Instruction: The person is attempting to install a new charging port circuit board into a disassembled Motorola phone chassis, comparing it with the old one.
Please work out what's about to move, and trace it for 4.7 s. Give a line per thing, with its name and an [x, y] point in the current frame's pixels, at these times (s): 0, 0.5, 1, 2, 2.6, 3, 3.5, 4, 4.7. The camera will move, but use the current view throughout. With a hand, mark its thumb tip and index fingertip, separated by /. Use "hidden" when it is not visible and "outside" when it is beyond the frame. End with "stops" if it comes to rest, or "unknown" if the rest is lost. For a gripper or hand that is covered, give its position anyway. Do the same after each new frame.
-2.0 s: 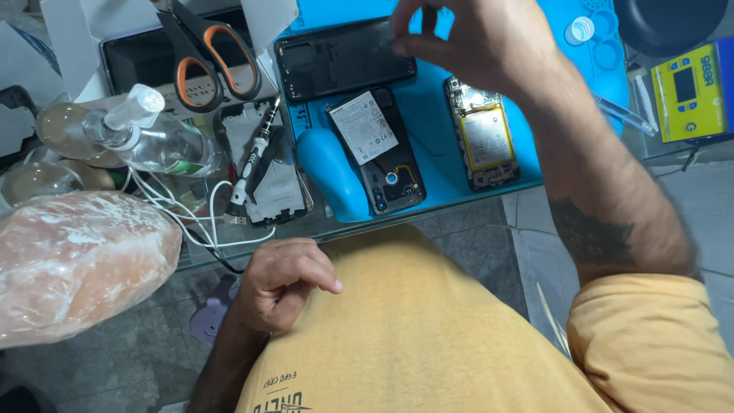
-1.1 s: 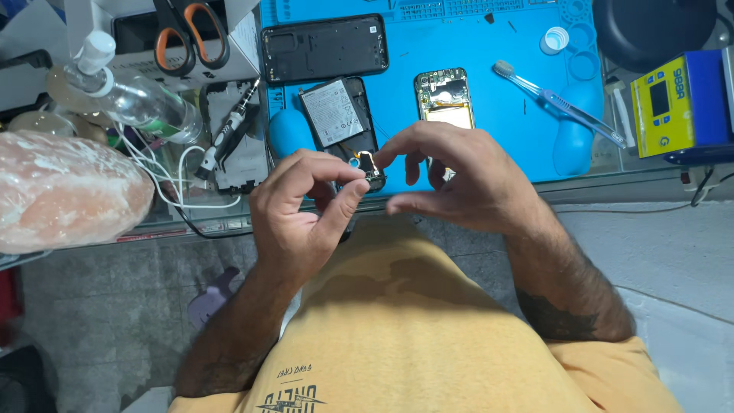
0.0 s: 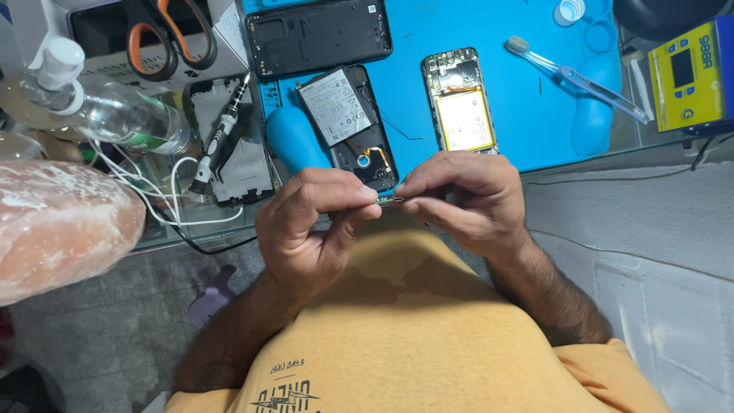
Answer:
small green charging port circuit board: [390, 201] [429, 188] [486, 198] [494, 233] [503, 191] [484, 192] [470, 179] [468, 178] [478, 180]
left hand: [375, 207]/[366, 198] [419, 200]/[409, 186] [460, 208]/[480, 205] [479, 255]/[502, 240] [494, 218]/[478, 174] [475, 182]/[472, 186] [454, 179]/[449, 184] [453, 182]/[448, 185] [476, 192]/[467, 175]
right hand: [401, 205]/[401, 193] [434, 192]/[436, 181] [487, 191]/[485, 171] [473, 246]/[462, 223] [508, 192]/[513, 189] [497, 198]/[494, 182] [470, 199]/[496, 165] [465, 190]/[483, 167] [479, 185]/[488, 162]

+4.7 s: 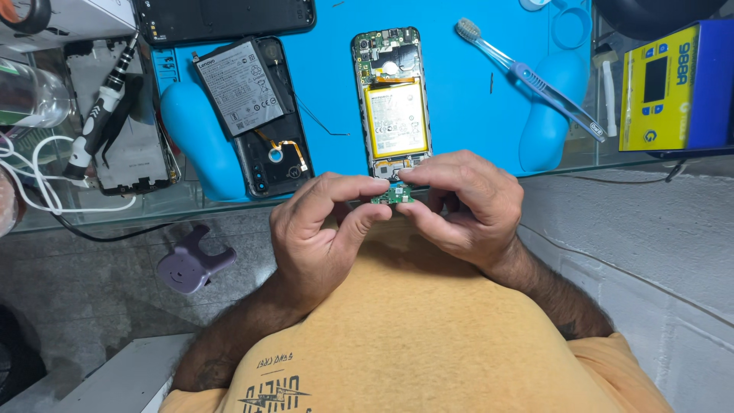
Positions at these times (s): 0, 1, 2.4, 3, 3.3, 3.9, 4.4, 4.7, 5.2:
small green charging port circuit board: [393, 195] [394, 197] [411, 183] [411, 181] [418, 165] [407, 169] [412, 168] [413, 166] [415, 163]
left hand: [385, 211]/[380, 187] [392, 213]/[379, 192] [409, 198]/[396, 179] [411, 202]/[396, 177] [404, 189]/[390, 169] [401, 185]/[387, 157] [396, 184]/[397, 164] [388, 180]/[400, 166] [386, 181]/[405, 169]
right hand: [398, 199]/[409, 174] [406, 204]/[420, 195] [419, 193]/[430, 154] [421, 184]/[429, 159] [430, 168]/[436, 149] [421, 175]/[425, 152] [420, 176]/[422, 151] [421, 179]/[425, 152] [437, 189]/[439, 181]

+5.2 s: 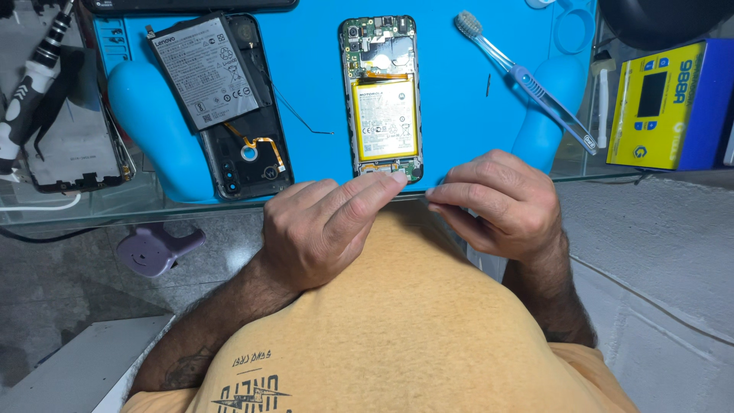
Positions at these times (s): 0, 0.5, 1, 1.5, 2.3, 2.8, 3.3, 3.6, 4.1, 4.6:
left hand: [374, 189]/[396, 179] [374, 191]/[396, 183] [366, 195]/[401, 189] [371, 198]/[397, 197] [371, 200]/[396, 202] [371, 201]/[396, 200] [371, 199]/[395, 200] [372, 199]/[395, 200] [369, 202]/[394, 201] [363, 256]/[385, 255]
right hand: [428, 199]/[430, 191] [428, 187]/[420, 176] [435, 175]/[433, 171] outside/[581, 408] outside outside outside outside outside outside

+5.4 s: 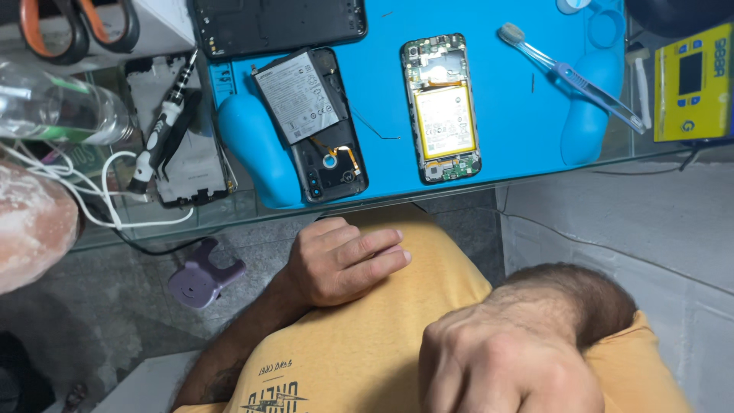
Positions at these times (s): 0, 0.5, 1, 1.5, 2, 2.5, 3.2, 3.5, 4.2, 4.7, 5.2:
left hand: [391, 260]/[404, 256] [398, 267]/[408, 262] [442, 251]/[452, 250] [423, 263]/[444, 246] [328, 241]/[338, 242] [293, 232]/[302, 230] [308, 248]/[306, 241] [381, 232]/[379, 226] [473, 188]/[467, 174] stops
right hand: outside/[525, 380] [568, 357]/[546, 333] [602, 312]/[576, 300] [654, 223]/[597, 230] [544, 133]/[531, 145] [502, 119]/[516, 162] [515, 153]/[511, 161] [504, 164]/[498, 158] [501, 172]/[494, 161] [499, 170]/[481, 162] [491, 169]/[478, 164]

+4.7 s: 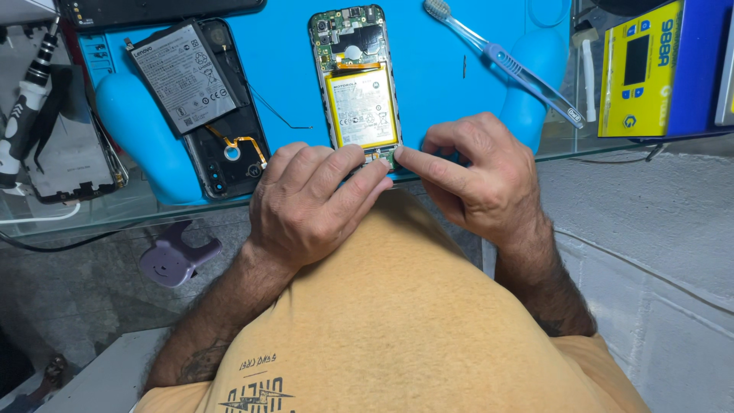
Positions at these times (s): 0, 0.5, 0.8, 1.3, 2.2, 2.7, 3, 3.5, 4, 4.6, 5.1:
small green charging port circuit board: [385, 158] [384, 159] [389, 160] [387, 158] [383, 156] [389, 158] [390, 159] [386, 164] [378, 165] stops
left hand: [392, 177]/[383, 165] [392, 180]/[383, 168] [392, 179]/[383, 167] [391, 177]/[383, 166] [391, 177]/[381, 166] [393, 179]/[379, 170] [391, 176]/[377, 168] [390, 177]/[369, 163] [392, 185]/[362, 163] [385, 180]/[350, 160] [383, 182]/[360, 170]
right hand: [420, 161]/[401, 151] [413, 159]/[397, 153] [421, 165]/[410, 162] [412, 172]/[400, 167] [395, 175]/[397, 152] [403, 179]/[410, 165] [410, 174]/[404, 169] [404, 174]/[403, 156] [404, 167]/[392, 157] [412, 166]/[381, 163] [407, 165]/[383, 162]

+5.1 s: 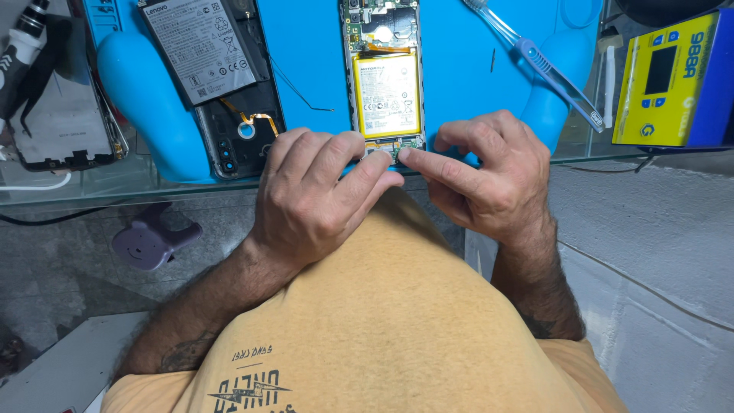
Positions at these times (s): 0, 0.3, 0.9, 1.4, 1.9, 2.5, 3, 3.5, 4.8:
small green charging port circuit board: [396, 155] [398, 154] [405, 153] [411, 150] [412, 149] [410, 149] [410, 151] [404, 151] [404, 151]
left hand: [404, 172]/[382, 158] [404, 171]/[386, 154] [406, 175]/[385, 160] [403, 168]/[410, 151] [402, 167]/[408, 151] [406, 166]/[407, 149] [404, 171]/[398, 151] [405, 169]/[389, 154] [224, 111]/outside
right hand: [426, 157]/[404, 151] [425, 160]/[402, 151] [427, 169]/[429, 161] [427, 165]/[421, 159] [427, 169]/[421, 160] [421, 168]/[416, 156] [437, 161]/[421, 148] [434, 167]/[420, 147] [450, 144]/[450, 146]

